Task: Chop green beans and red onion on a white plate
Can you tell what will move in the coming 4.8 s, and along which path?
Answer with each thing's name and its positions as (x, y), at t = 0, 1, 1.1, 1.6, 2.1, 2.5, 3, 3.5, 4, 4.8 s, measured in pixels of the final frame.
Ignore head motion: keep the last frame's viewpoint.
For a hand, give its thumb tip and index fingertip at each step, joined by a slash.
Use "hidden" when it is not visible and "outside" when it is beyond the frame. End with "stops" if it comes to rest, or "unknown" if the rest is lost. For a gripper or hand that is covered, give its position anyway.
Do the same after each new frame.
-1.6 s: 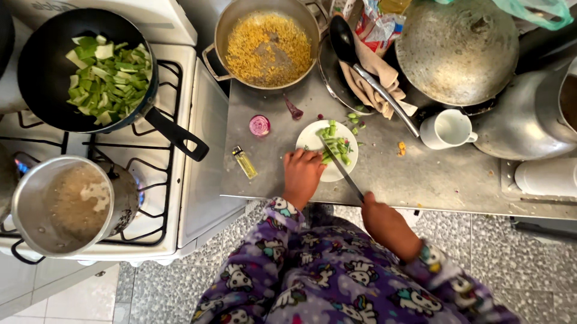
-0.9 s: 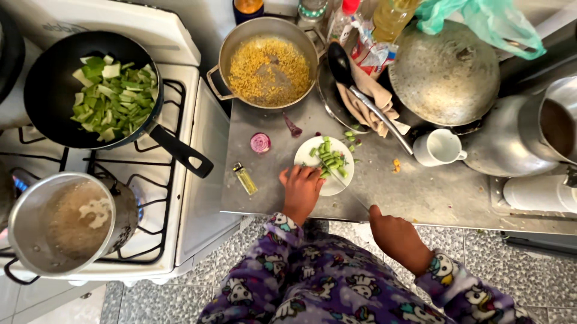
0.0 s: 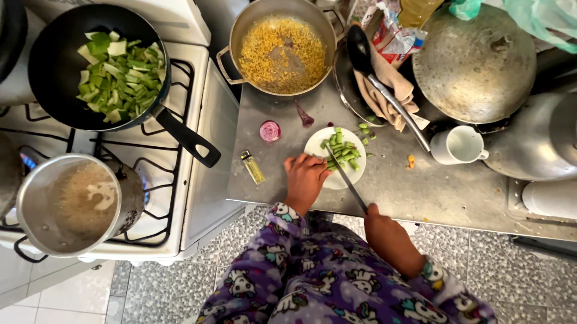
large kitchen knife: (349, 183) (358, 189) (363, 192) (369, 195) (351, 191) (342, 183) (356, 189) (358, 193) (373, 194) (409, 182)
left hand: (330, 171)/(328, 166) (329, 167)/(326, 167) (329, 169)/(325, 165) (330, 170)/(324, 156) (324, 172)/(319, 157) (324, 169)/(325, 169) (323, 168)/(323, 168) (321, 164)/(322, 164) (323, 166)/(319, 163) (315, 180)/(307, 171)
right hand: (364, 219)/(370, 223) (377, 220)/(386, 220) (393, 227)/(393, 221) (387, 226)/(396, 228) (365, 220)/(374, 222) (363, 216)/(364, 213) (378, 219)/(385, 219) (393, 228)/(386, 216) (401, 223)/(401, 216) (413, 200)/(413, 182)

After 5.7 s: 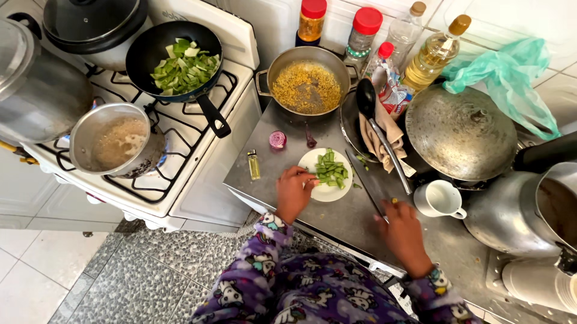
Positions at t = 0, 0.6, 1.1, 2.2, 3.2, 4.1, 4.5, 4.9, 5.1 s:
large kitchen knife: (371, 195) (345, 162) stops
small white plate: (325, 175) (325, 175) (325, 175) (325, 175) (325, 175) (325, 175) (326, 176) (324, 171) (310, 154)
chopped green beans: (331, 170) (331, 170) (331, 170) (331, 170) (331, 170) (329, 170) (328, 172) (329, 165) (317, 147)
left hand: (317, 182)/(315, 178) (328, 190)/(330, 182) (332, 184)/(335, 181) (330, 182)/(324, 195) (327, 180)/(327, 186) (326, 175)/(320, 167) (304, 171)/(295, 172) (301, 177)/(294, 169) (286, 162)/(279, 152)
right hand: (376, 219)/(382, 202) (334, 188)/(333, 182) (338, 184)/(336, 185) (338, 187)/(332, 180) (339, 180)/(335, 174) (337, 181)/(334, 168) (351, 180)/(354, 165) (356, 172)/(358, 157) (345, 149)/(347, 134)

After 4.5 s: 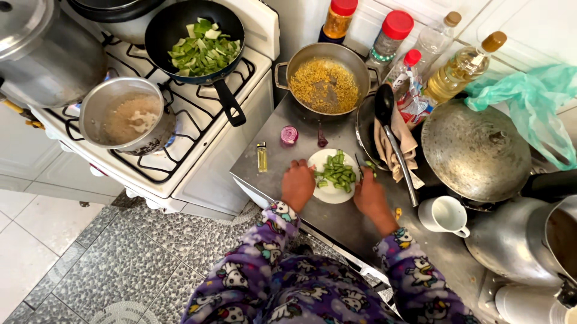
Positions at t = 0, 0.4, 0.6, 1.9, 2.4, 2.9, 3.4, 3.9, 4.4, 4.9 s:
large kitchen knife: (358, 162) (358, 162) (358, 162) (358, 162) (358, 162) (358, 162) (358, 162) (358, 162) (380, 175) (381, 192)
small white plate: (334, 176) (332, 170) (321, 152) outside outside (311, 45) (329, 191) (323, 187) stops
chopped green beans: (336, 172) (339, 165) (331, 145) (210, 54) stops
left hand: (313, 168)/(303, 167) (311, 174)/(304, 164) (299, 156)/(293, 145) outside outside (278, 32)/(285, 19) (309, 183)/(305, 185) (300, 183)/(291, 188) (324, 159)/(330, 153) (328, 156)/(325, 139)
right hand: (358, 183)/(363, 168) (366, 175)/(370, 160) (359, 151)/(363, 136) outside outside (336, 55)/(341, 48) (352, 198)/(357, 192) (344, 196)/(349, 191) (380, 220)/(383, 209) (391, 246)/(401, 234)

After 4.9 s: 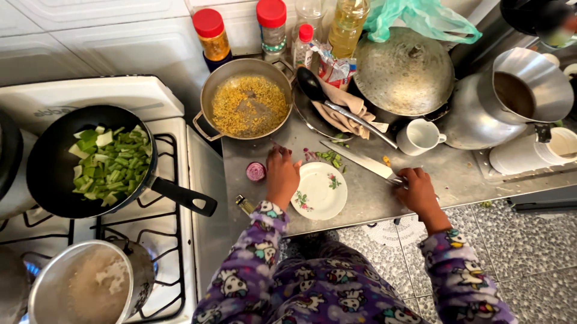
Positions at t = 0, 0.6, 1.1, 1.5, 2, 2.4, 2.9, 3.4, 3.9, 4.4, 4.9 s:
large kitchen knife: (380, 170) (397, 181) (357, 182) (356, 180) (355, 195) (347, 197) (345, 200) (339, 197) (350, 218) (348, 206) (335, 195)
red onion half: (255, 171) (255, 171) (256, 170) (274, 170) (315, 191) stops
purple onion peel scrap: (281, 149) (307, 152) (328, 154) stops
left hand: (301, 162)/(286, 149) (334, 161)/(337, 150) (268, 180)/(245, 165) (279, 180)/(267, 161) (316, 197)/(310, 172) (314, 184)/(315, 180) (326, 198)/(313, 178) (325, 198)/(318, 180) stops
right hand: (399, 188)/(399, 173) (421, 204)/(424, 190) (375, 209)/(370, 192) (368, 214)/(363, 200) (357, 218)/(358, 216) (350, 221)/(352, 221) (353, 226)/(355, 220) (350, 222)/(355, 223) (371, 247)/(375, 248) (365, 232)/(369, 229) (349, 215)/(354, 214)

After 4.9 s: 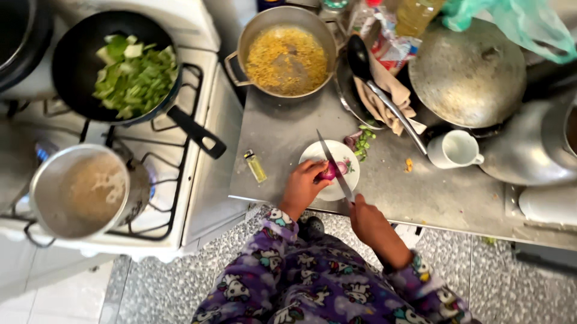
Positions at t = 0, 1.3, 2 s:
large kitchen knife: (343, 183) (344, 175) (362, 189)
right hand: (349, 207)/(355, 207) (349, 196)/(355, 195) (377, 220)/(384, 221)

